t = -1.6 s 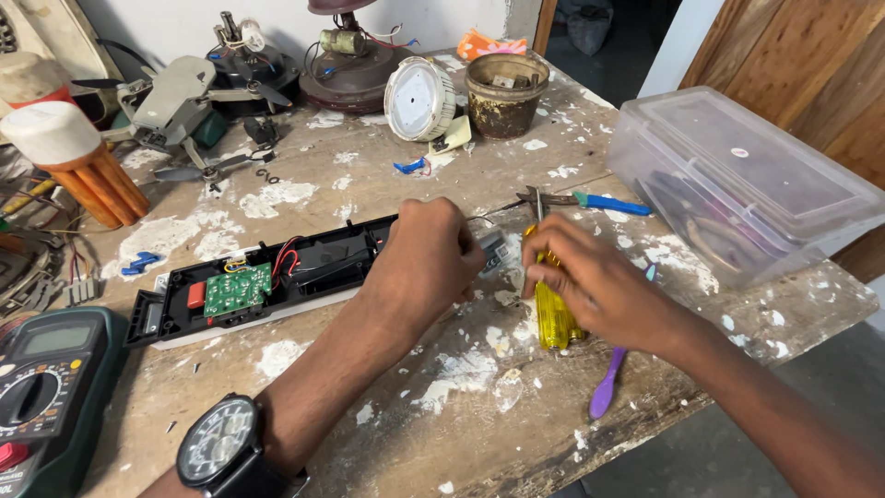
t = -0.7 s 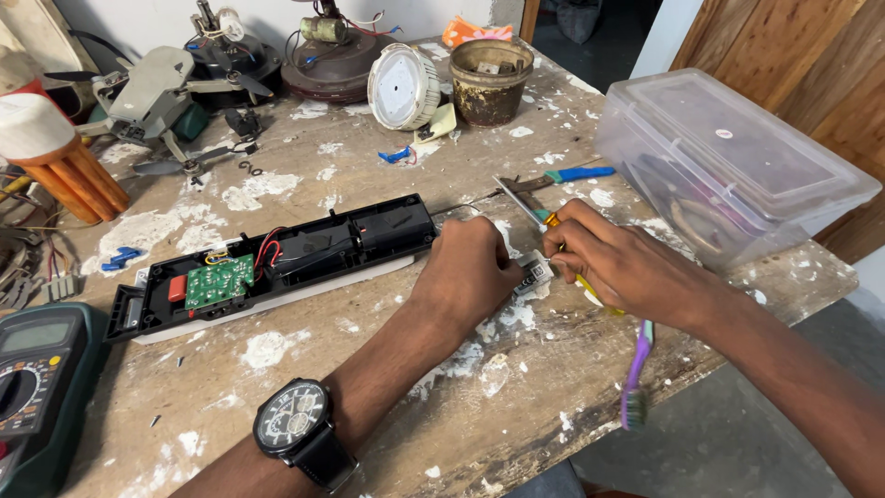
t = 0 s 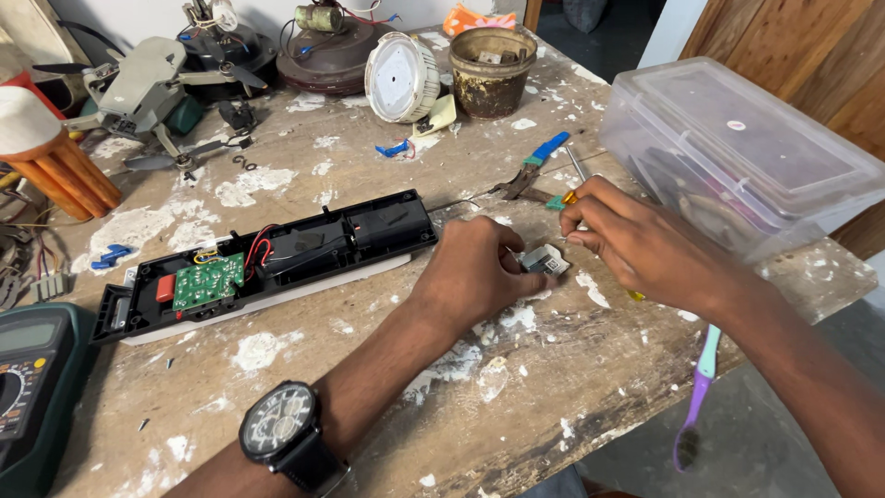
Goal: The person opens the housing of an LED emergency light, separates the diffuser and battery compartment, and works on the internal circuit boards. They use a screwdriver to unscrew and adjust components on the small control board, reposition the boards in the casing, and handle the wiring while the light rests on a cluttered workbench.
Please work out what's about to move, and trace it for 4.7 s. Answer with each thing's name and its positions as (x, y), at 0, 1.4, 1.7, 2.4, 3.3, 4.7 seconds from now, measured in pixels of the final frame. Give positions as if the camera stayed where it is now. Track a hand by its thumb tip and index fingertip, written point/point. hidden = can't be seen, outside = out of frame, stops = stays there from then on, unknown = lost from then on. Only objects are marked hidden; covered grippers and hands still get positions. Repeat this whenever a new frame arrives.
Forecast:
black light housing with batteries and control board: (267, 264) (267, 264) (267, 264) (267, 264) (294, 238) (330, 236)
gold precision screwdriver: (571, 199) (720, 246) (704, 305) (532, 114) (290, 280) (238, 277)
purple and mint toothbrush: (705, 367) (705, 367) (705, 367) (509, 165) (504, 188) (504, 188)
left hand: (540, 283)/(517, 260) (536, 289)/(521, 245) (529, 288)/(514, 228) (504, 309)/(508, 284) (192, 295)/(195, 271) (174, 284)/(168, 265)
right hand: (593, 246)/(573, 226) (667, 301)/(644, 283) (728, 407)/(688, 364) (536, 171)/(525, 150) (293, 329)/(285, 308) (243, 324)/(250, 296)

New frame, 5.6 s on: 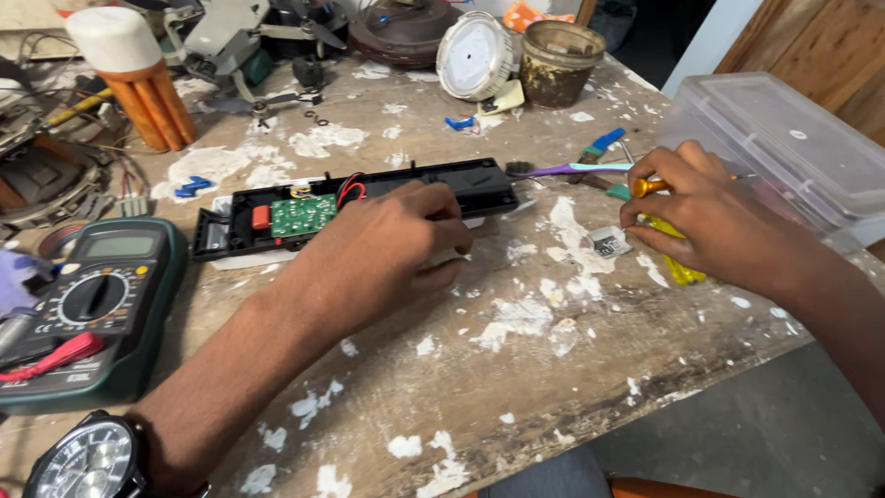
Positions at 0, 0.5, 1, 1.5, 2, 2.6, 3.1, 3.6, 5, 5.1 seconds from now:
black light housing with batteries and control board: (353, 198) (353, 198) (353, 198) (387, 205) (389, 208) (393, 193) (359, 207) (354, 211) (367, 207) (367, 207)
gold precision screwdriver: (657, 185) (632, 187) (372, 282) (275, 295) (267, 314) (291, 242) (602, 151) (624, 196) (609, 148) (565, 132)
left hand: (451, 274)/(458, 250) (394, 258)/(400, 236) (306, 214)/(311, 196) (281, 194)/(279, 184) (289, 210)/(287, 194) (288, 244)/(289, 205) (336, 272)/(331, 240) (320, 277)/(325, 243) (315, 254)/(311, 169) (319, 273)/(309, 143)
right hand: (631, 246)/(627, 222) (611, 243)/(604, 221) (362, 310)/(367, 294) (283, 330)/(289, 313) (282, 334)/(286, 319) (287, 275)/(300, 253) (578, 202)/(578, 184) (616, 253)/(601, 233) (566, 237)/(561, 166) (532, 241)/(520, 143)

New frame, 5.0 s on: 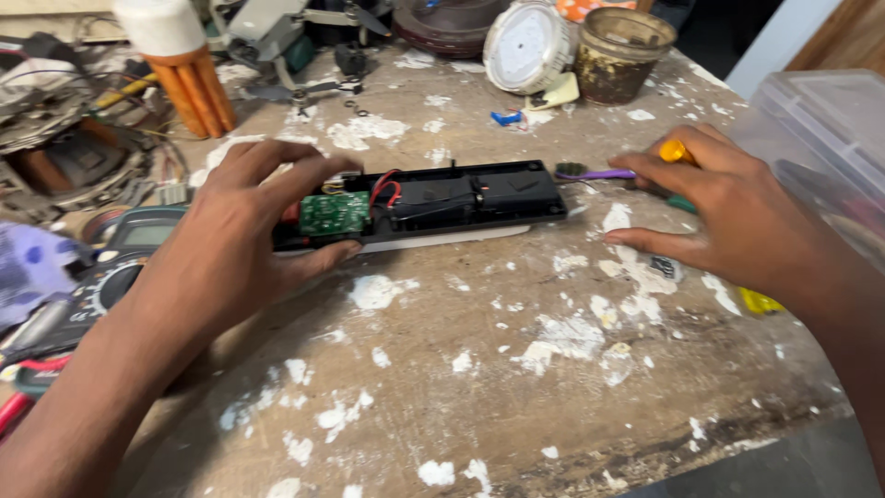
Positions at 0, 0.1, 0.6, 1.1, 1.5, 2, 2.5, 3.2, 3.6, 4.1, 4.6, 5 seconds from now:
black light housing with batteries and control board: (408, 203) (408, 203) (408, 210) (407, 260) (406, 279) (410, 278) (412, 279) (451, 261) (442, 277) (440, 277) (450, 279) (460, 290)
white diffuser with green LED board: (422, 241) (422, 241) (422, 241) (422, 241) (422, 241) (422, 241) (396, 209) (464, 198) (474, 222) (431, 216) stops
gold precision screwdriver: (673, 151) (624, 131) (540, 133) (538, 168) (533, 170) (536, 157) (539, 142) (589, 203) (593, 219) (532, 162) (494, 205) (494, 222)
left hand: (348, 253)/(349, 163) (351, 271)/(348, 135) (339, 279)/(345, 147) (336, 337)/(363, 192) (339, 358)/(375, 207) (338, 363)/(374, 236) (337, 350)/(359, 224) (333, 252)/(339, 192) (328, 240)/(330, 196) (335, 235)/(334, 200) (351, 214)/(341, 199) (361, 232)/(348, 213)
right hand: (617, 246)/(616, 169) (578, 249)/(571, 142) (527, 255)/(520, 156) (537, 310)/(502, 200) (534, 324)/(494, 213) (528, 288)/(496, 199) (504, 219)/(500, 168) (557, 252)/(571, 193) (569, 261)/(602, 243) (530, 186)/(518, 181) (479, 230)/(480, 213) (485, 244)/(483, 226)

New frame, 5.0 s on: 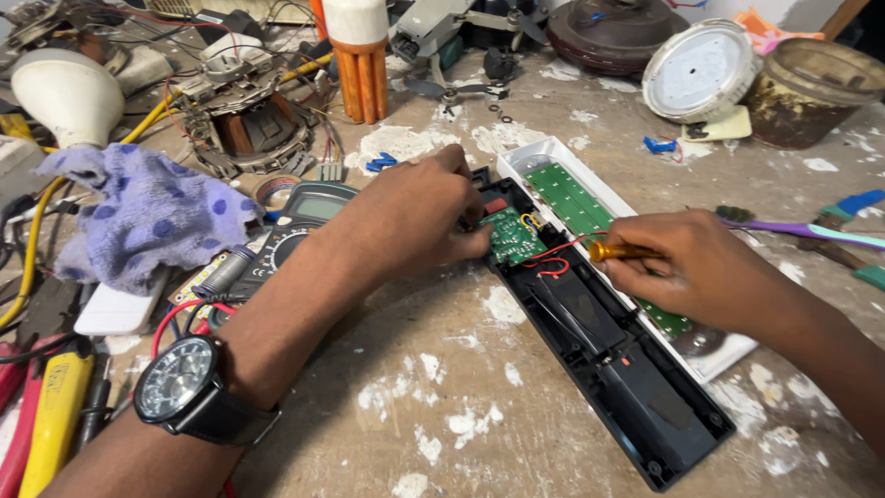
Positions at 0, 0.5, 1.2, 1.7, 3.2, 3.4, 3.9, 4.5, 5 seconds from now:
black light housing with batteries and control board: (581, 318) (575, 318) (580, 314) (584, 315) (560, 317) stops
gold precision screwdriver: (622, 252) (614, 252) (651, 155) (608, 152) (604, 221) (603, 230) (603, 205) (620, 229) (623, 235)
left hand: (484, 237)/(472, 215) (482, 236)/(476, 213) (480, 251)/(469, 216) (501, 282)/(483, 211) (486, 274)/(471, 204) (488, 273)/(470, 208) (490, 273)/(470, 206) (492, 272)/(468, 208) (492, 266)/(482, 200)
right hand: (608, 273)/(607, 254) (612, 273)/(609, 252) (655, 136)/(633, 149) (604, 145)/(596, 145) (577, 250)/(574, 231) (580, 255)/(572, 240) (599, 230)/(591, 231) (600, 263)/(599, 246) (611, 263)/(595, 259)

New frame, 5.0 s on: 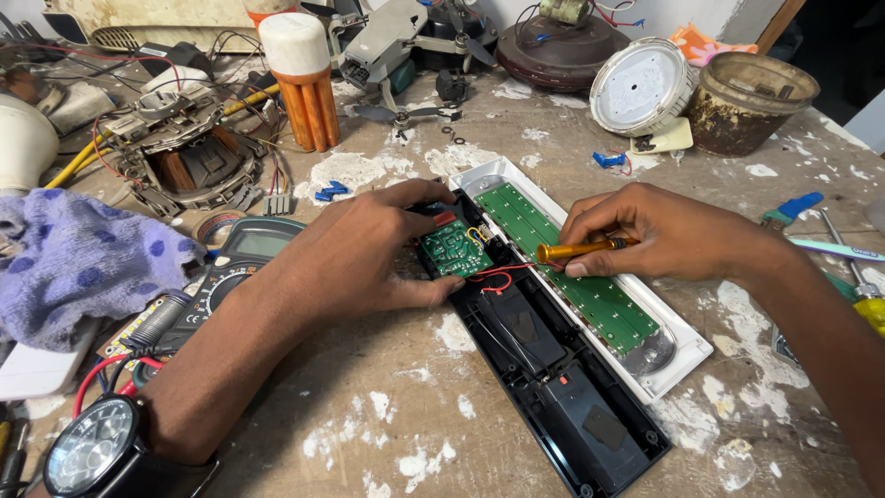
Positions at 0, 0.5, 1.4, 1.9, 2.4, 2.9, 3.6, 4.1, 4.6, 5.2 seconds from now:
gold precision screwdriver: (581, 249) (579, 239) (583, 239) (588, 181) (555, 182) (546, 203) (551, 240) (536, 255) (562, 253) (597, 188)
left hand: (450, 289)/(438, 222) (451, 282)/(449, 201) (456, 282)/(445, 216) (455, 293)/(437, 231) (456, 294)/(470, 235) (458, 296)/(475, 238) (457, 296)/(465, 246) (418, 271)/(453, 226) stops
right hand: (571, 277)/(557, 273) (567, 273)/(557, 265) (574, 269)/(554, 256) (585, 170)/(565, 174) (574, 172)/(546, 173) (557, 190)/(538, 192) (559, 244)/(509, 215) (529, 280)/(496, 243) (530, 242)/(504, 225) (574, 189)/(578, 159)

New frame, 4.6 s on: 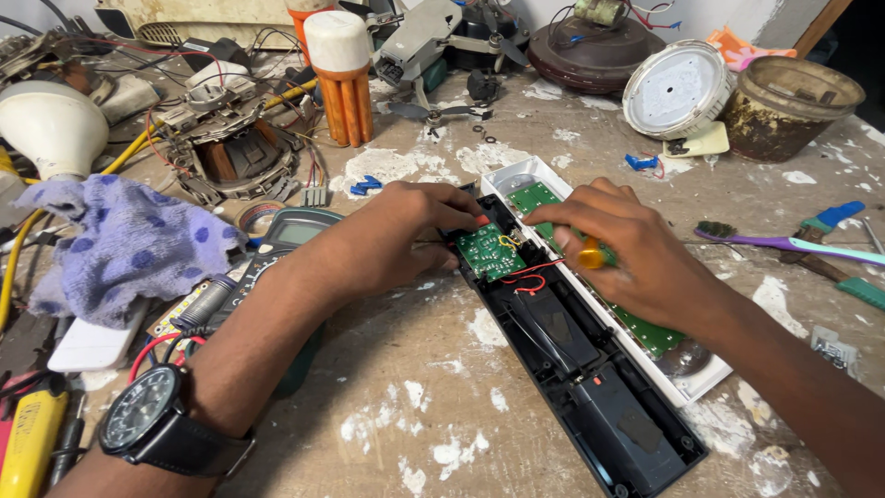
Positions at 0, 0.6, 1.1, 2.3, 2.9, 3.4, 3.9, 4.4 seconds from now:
gold precision screwdriver: (590, 255) (632, 189) (584, 201) (583, 197) (557, 193) (546, 185) stops
right hand: (558, 242)/(532, 224) (608, 189)/(613, 160) (567, 212)/(556, 202) (564, 212)/(557, 203) (543, 206)/(533, 203) (530, 202)/(517, 197) (541, 191)/(550, 144) (540, 187)/(525, 126)

